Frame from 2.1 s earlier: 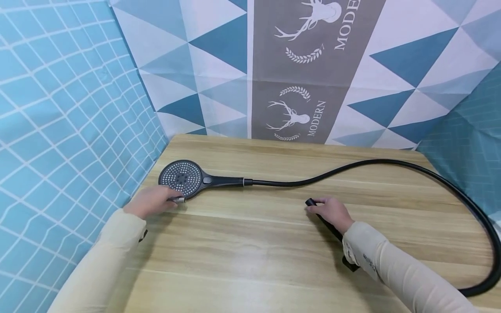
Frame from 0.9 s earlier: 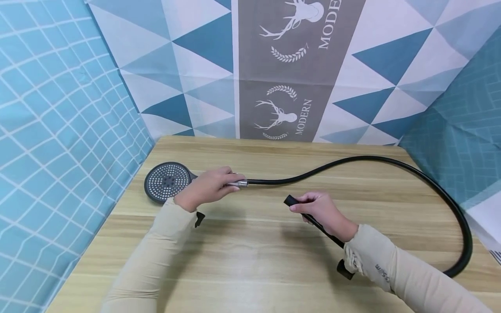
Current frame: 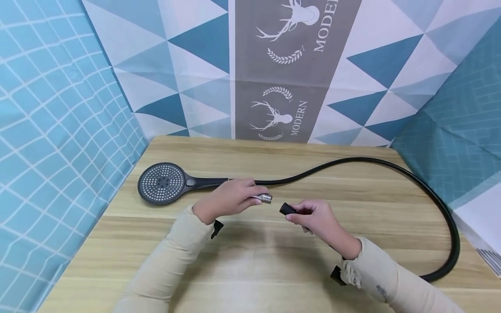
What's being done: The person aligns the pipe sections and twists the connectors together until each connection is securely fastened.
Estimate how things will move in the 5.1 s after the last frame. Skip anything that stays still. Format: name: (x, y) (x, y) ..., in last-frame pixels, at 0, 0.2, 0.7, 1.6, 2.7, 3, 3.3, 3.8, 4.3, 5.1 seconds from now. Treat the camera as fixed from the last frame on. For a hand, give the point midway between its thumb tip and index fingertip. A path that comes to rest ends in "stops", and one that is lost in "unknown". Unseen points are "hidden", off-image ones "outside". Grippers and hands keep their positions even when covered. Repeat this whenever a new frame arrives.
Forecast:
left hand: (261, 199) (262, 200) (265, 201) (268, 205) (270, 205) (269, 205) (269, 205) (270, 205) (269, 206) (267, 208)
right hand: (285, 216) (290, 216) (287, 219) (283, 218) (280, 216) (278, 217) (279, 216) (278, 215) (278, 216) (277, 222)

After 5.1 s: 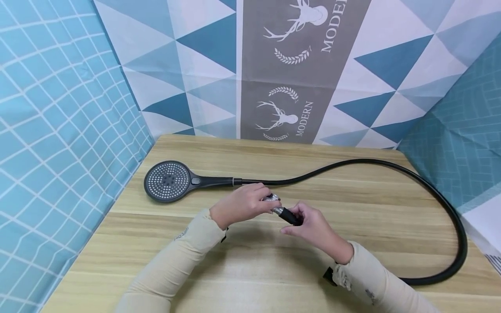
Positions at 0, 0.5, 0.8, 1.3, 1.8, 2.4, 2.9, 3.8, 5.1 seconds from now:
right hand: (282, 222) (283, 219) (283, 217) (283, 214) (284, 215) (284, 212) (282, 215) stops

